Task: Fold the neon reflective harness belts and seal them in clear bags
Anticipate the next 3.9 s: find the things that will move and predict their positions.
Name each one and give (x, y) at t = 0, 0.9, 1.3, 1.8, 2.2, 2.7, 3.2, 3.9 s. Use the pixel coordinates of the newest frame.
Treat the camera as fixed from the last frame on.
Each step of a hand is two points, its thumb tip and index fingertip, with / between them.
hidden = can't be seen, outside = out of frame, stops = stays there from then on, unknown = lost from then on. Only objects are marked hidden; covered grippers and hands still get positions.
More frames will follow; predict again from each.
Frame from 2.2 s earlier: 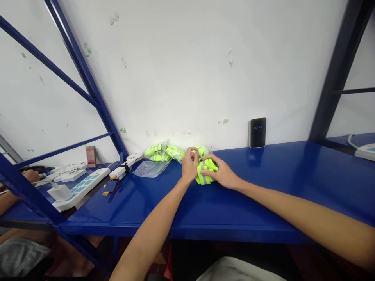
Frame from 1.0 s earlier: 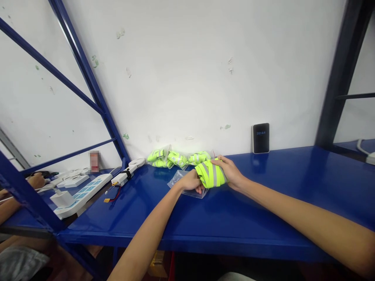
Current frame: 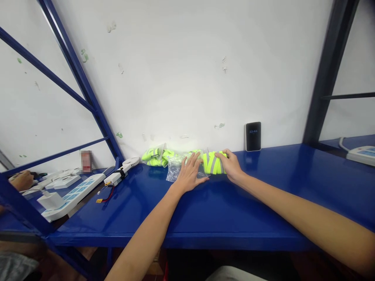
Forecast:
neon reflective harness belt: (213, 163) (209, 172) (207, 172) (212, 178) (197, 176) (189, 172) (191, 170) (188, 172)
clear zip bag: (183, 168) (184, 175) (187, 173) (191, 176) (198, 177) (196, 173) (199, 170) (196, 175)
left hand: (210, 180)/(205, 163) (215, 188)/(207, 158) (215, 184)/(211, 160) (218, 193)/(218, 166) (219, 190)/(219, 168) (217, 181)/(214, 163) (200, 164)/(202, 153) (203, 169)/(201, 158)
right hand: (216, 154)/(221, 156) (209, 163)/(210, 161) (209, 164)/(204, 155) (214, 181)/(207, 176) (208, 179)/(211, 182) (207, 173)/(210, 175) (209, 164)/(213, 171) (205, 165)/(203, 165)

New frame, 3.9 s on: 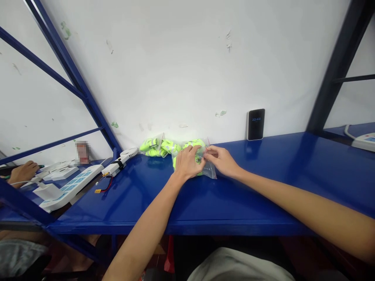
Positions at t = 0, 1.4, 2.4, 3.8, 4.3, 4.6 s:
neon reflective harness belt: (187, 162) (185, 172) (185, 172) (183, 171) stops
clear zip bag: (196, 164) (194, 169) (193, 170) (192, 168) (190, 167) (189, 166)
left hand: (203, 158)/(201, 147) (201, 151)/(202, 155) (202, 152)/(200, 156) (198, 150)/(198, 153) (194, 148)/(194, 151) (192, 147)/(191, 149)
right hand: (205, 154)/(203, 154) (203, 156)/(202, 159) (202, 159)/(202, 164) (199, 162)/(203, 167) (202, 165)/(204, 168) (205, 168)/(203, 167)

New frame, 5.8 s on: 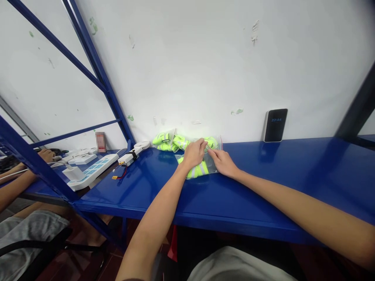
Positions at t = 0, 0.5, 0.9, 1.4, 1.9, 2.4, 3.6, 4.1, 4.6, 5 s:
neon reflective harness belt: (195, 167) (197, 167) (197, 165) (199, 164) (199, 163) (197, 165) (192, 158) (196, 158) (201, 159) (205, 155)
clear zip bag: (199, 164) (201, 163) (203, 162) (204, 162) (203, 162) (203, 164) (198, 160) (201, 158) (203, 159) (206, 156)
left hand: (207, 142)/(205, 150) (208, 143)/(205, 149) (205, 143)/(205, 144) (201, 143)/(204, 141) (203, 144)/(207, 142) (211, 152)/(210, 157) (209, 153)/(208, 158) (179, 144)/(181, 151) (192, 155)/(184, 162) (193, 152)/(188, 161)
right hand: (209, 150)/(215, 159) (212, 148)/(214, 158) (214, 154)/(215, 159) (214, 153)/(215, 161) (213, 160)/(215, 164) (215, 161)/(215, 162) (212, 154)/(212, 158) (220, 154)/(218, 149) (210, 160)/(216, 165) (213, 161)/(211, 159)

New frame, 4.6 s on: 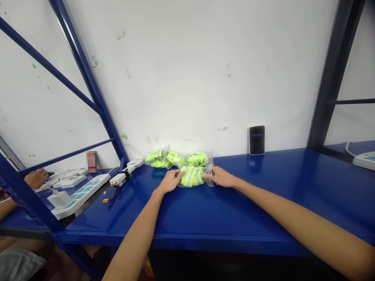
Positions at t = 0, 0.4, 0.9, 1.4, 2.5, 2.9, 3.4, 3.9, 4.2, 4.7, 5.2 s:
neon reflective harness belt: (192, 176) (196, 173) (198, 172) (196, 170) (231, 154) (236, 154) stops
clear zip bag: (195, 176) (199, 173) (200, 172) (196, 170) (149, 184) stops
neon reflective harness belt: (197, 159) (197, 159) (197, 159) (197, 159) (197, 159) (197, 159) (197, 160) (198, 163) (199, 163) (202, 168) (204, 168)
clear zip bag: (200, 159) (200, 159) (200, 159) (200, 159) (200, 159) (200, 159) (200, 161) (202, 166) (202, 166) (205, 168) (206, 168)
left hand: (185, 172)/(177, 179) (186, 169)/(182, 178) (192, 174)/(184, 179) (184, 168)/(183, 176) (133, 174)/(131, 176) (194, 176)/(196, 178) (196, 170)/(202, 172) (210, 172)/(206, 175) (209, 170)/(206, 176) (189, 160)/(189, 165) (194, 164)/(192, 169)
right hand: (202, 176)/(208, 181) (204, 177)/(203, 175) (207, 179)/(204, 167) (207, 176)/(201, 165) (236, 149)/(243, 146) (228, 149)/(226, 145) (209, 161)/(212, 162) (207, 167)/(210, 172) (210, 167)/(211, 172) (214, 165)/(217, 163) (212, 172)/(212, 163)

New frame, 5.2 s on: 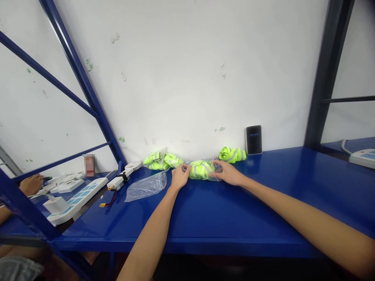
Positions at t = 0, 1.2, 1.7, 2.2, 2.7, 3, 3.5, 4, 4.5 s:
neon reflective harness belt: (201, 169) (204, 168) (208, 157) stops
clear zip bag: (203, 170) (197, 169) (150, 167) (150, 178) (147, 185) (143, 185) stops
neon reflective harness belt: (173, 161) (173, 161) (173, 161) (173, 161) (173, 163) (177, 170) (188, 179) (193, 182) (194, 183)
clear zip bag: (174, 162) (174, 162) (174, 162) (174, 162) (175, 164) (179, 171) (193, 179) (197, 179) (197, 182)
left hand: (191, 166)/(189, 170) (181, 157)/(180, 165) (132, 160)/(131, 165) (141, 167)/(137, 166) (160, 186)/(156, 180) (154, 181)/(150, 176) (196, 163)/(199, 157) (197, 160)/(195, 170) (204, 169)/(197, 178)
right hand: (210, 173)/(209, 164) (216, 165)/(216, 166) (212, 150)/(215, 149) (190, 175)/(185, 168) (180, 178)/(179, 175) (191, 186)/(188, 185) (203, 174)/(205, 180) (201, 172)/(203, 177) (202, 172)/(203, 175)

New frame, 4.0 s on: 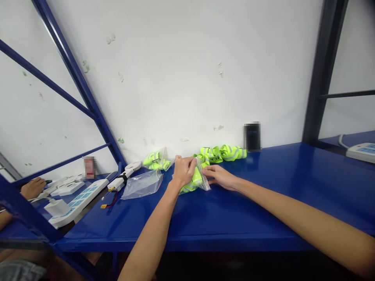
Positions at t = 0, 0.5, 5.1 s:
neon reflective harness belt: (192, 180) (193, 181) (204, 147)
clear zip bag: (196, 178) (196, 181) (143, 180)
neon reflective harness belt: (153, 158) (153, 158) (193, 169)
clear zip bag: (155, 157) (155, 157) (195, 166)
left hand: (195, 159)/(194, 169) (203, 168)/(197, 176) (148, 162)/(146, 156)
right hand: (200, 171)/(202, 175) (201, 171)/(202, 174) (207, 160)/(213, 166)

